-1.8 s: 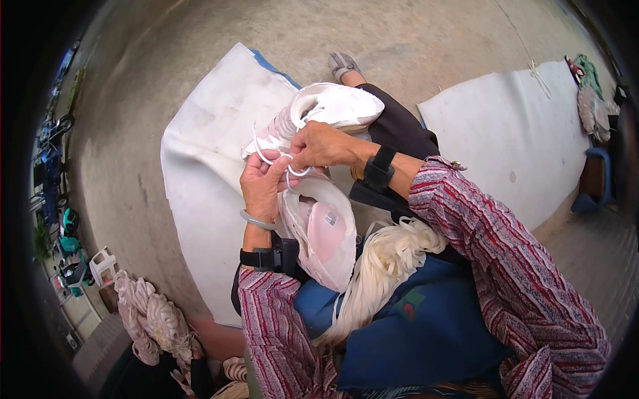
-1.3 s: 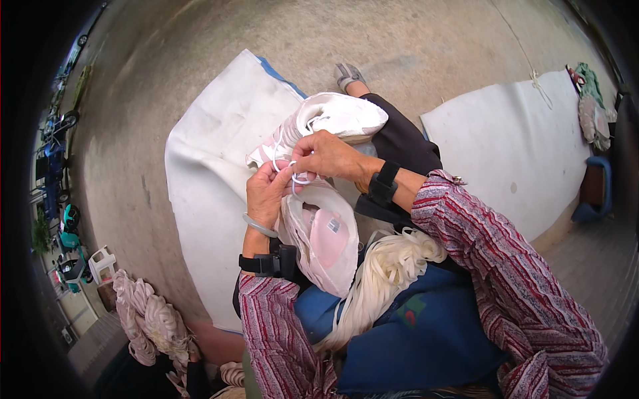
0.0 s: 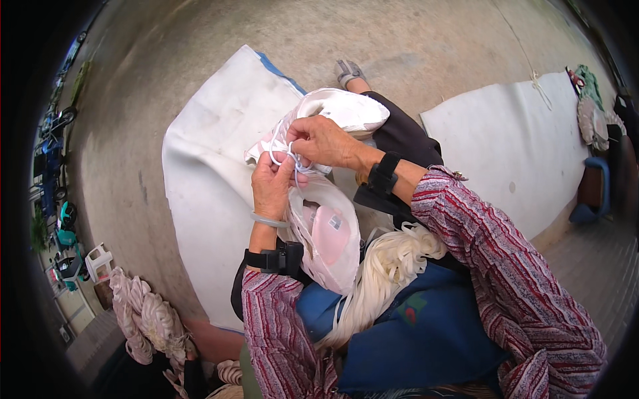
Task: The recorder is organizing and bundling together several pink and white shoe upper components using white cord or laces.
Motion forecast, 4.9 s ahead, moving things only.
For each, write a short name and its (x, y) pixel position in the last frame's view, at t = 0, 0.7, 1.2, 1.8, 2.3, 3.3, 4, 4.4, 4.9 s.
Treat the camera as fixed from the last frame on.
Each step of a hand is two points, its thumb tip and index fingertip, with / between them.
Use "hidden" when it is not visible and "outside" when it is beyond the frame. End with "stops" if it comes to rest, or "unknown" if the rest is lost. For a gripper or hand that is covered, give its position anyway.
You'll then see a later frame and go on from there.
stack of pink and white shoe uppers: (315, 192) (317, 194) (318, 197) (316, 201) (307, 206) (312, 171) (323, 154) (318, 148) (316, 150)
white tying cord: (290, 154) (306, 149) (308, 151) (306, 157) (324, 104) stops
left hand: (291, 156)/(289, 160) (306, 170)/(311, 175) (312, 173)/(314, 178) (297, 161)/(304, 160) (274, 198)/(272, 195) (248, 163)/(251, 168) (262, 152)/(272, 153) (270, 174)/(269, 169) (269, 175)/(269, 172)
right hand: (296, 147)/(295, 146) (308, 114)/(304, 111) (311, 114)/(307, 111) (323, 130)/(318, 122) (347, 263)/(324, 241) (329, 196)/(325, 173) (348, 109)/(347, 101) (329, 125)/(331, 115) (339, 192)/(332, 137)

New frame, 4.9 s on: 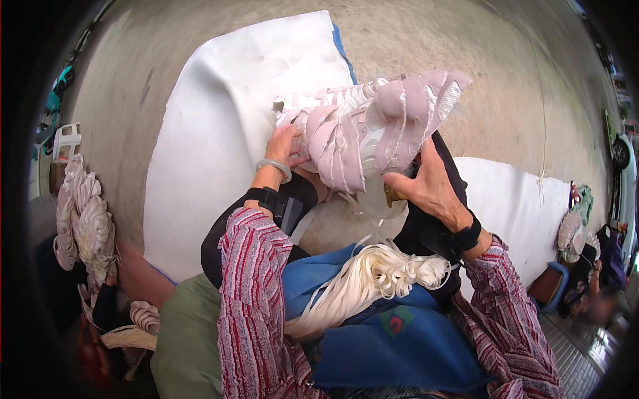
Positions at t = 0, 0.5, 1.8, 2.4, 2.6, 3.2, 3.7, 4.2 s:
stack of pink and white shoe uppers: (369, 128) (356, 116) (357, 112) (356, 111) (360, 105) (342, 114) (329, 119) (342, 115)
left hand: (299, 128)/(295, 126) (302, 123)/(297, 117) (302, 155)/(285, 150) (285, 144)/(275, 145) (287, 135)/(271, 126) (283, 137)/(276, 137) (266, 172)/(253, 171) (277, 124)/(273, 126)
right hand: (387, 174)/(405, 123) (385, 114)/(406, 98) (392, 108)/(394, 88) (353, 171)/(381, 112) (362, 130)/(388, 100) (341, 125)/(376, 103) (340, 119)/(367, 102) (351, 114)/(374, 111)

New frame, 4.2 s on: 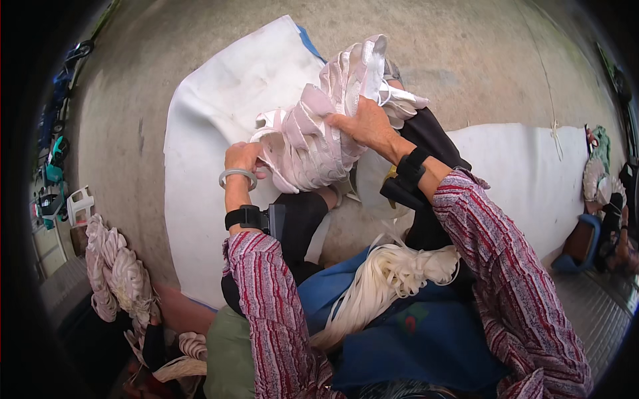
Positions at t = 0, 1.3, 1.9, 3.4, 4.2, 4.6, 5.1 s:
stack of pink and white shoe uppers: (321, 125) (326, 118) (323, 117) (331, 107) (329, 104) (334, 104) (340, 111)
left hand: (264, 150)/(262, 153) (263, 135)/(256, 134) (294, 159)/(268, 143) (262, 138)/(265, 139) (322, 146)/(278, 132) (272, 138)/(250, 137) (287, 163)/(272, 156)
right hand: (327, 124)/(352, 112) (351, 99)/(361, 100) (332, 116)/(358, 108) (345, 115)/(361, 105) (336, 113)/(364, 92) (340, 101)/(373, 81) (359, 89)/(381, 76)

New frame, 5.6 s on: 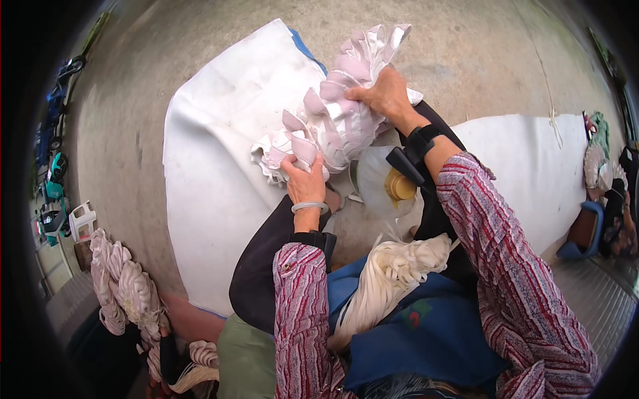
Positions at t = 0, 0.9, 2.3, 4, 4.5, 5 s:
stack of pink and white shoe uppers: (334, 112) (254, 135) (337, 143) (333, 164) (315, 172) (323, 192)
laced pink and white shoe uppers: hidden (124, 199) (189, 228) (201, 204) (206, 189) (224, 212)
left hand: (320, 155)/(290, 154) (130, 208)/(115, 196) (156, 249)/(170, 226) (188, 246)/(160, 200) (206, 249)/(180, 227) (359, 244)/(313, 221)
right hand: (349, 94)/(372, 84) (331, 66)/(322, 44) (379, 87)/(375, 75) (307, 210)/(296, 170) (315, 184)/(298, 145) (345, 204)/(329, 144)

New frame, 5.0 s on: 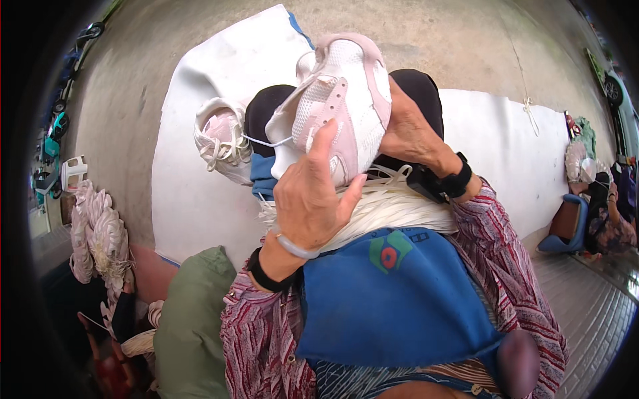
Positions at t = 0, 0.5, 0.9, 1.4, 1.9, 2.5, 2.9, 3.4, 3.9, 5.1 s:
stack of pink and white shoe uppers: (337, 108) (329, 109) (332, 115) (342, 116) (345, 113) (352, 107) stops
white tying cord: (268, 143) (268, 143) (268, 143) (317, 184) hidden hidden hidden hidden hidden hidden
bundle of cream shoelaces: (379, 209) (379, 209) (379, 209) (379, 209) (379, 209) (379, 209) (379, 209) (379, 209) (464, 199) (469, 153)
left hand: (358, 176)/(327, 119) (368, 178)/(372, 135) (295, 184)/(301, 167) (323, 194)/(303, 205) (332, 146)/(312, 109) (331, 161)/(321, 111) (345, 174)/(347, 107) (398, 209)/(427, 188) (424, 232)/(442, 207) (470, 192)/(468, 148)
right hand: (350, 136)/(347, 81) (380, 135)/(376, 86) (361, 162)/(366, 101) (402, 119)/(381, 88) (373, 148)/(378, 106) (377, 154)/(383, 109) (385, 147)/(388, 112) (491, 185)/(486, 188) (476, 167)/(472, 152) (491, 158)/(492, 145)

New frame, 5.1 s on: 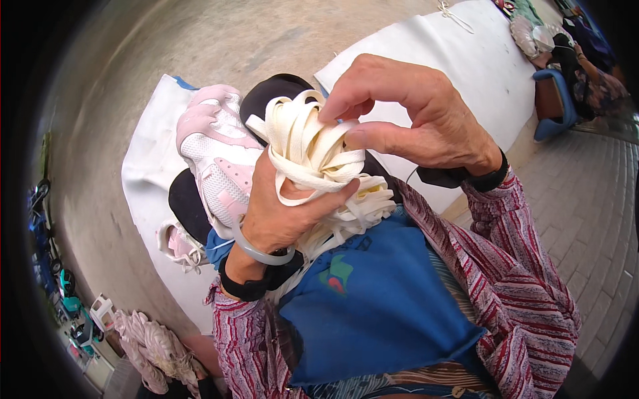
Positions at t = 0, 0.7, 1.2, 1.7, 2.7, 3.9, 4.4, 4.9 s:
bundle of cream shoelaces: (315, 160) (288, 178) (192, 321) (208, 247) (288, 244) stops
single cream shoelace: (341, 132) (336, 131) (284, 150) (402, 41) (274, 182) (279, 157) (240, 137) outside
left hand: (357, 190)/(335, 134) (329, 217)/(307, 149) (145, 381)/(125, 367) (238, 265)/(244, 237) (252, 237)/(270, 225) (246, 231)/(283, 253) (227, 188)/(291, 192) (217, 160)/(304, 169)
right hand: (353, 140)/(340, 127) (376, 91)/(360, 83) outside outside (282, 199)/(264, 168) (294, 184)/(273, 158) (240, 109)/(223, 113) unknown

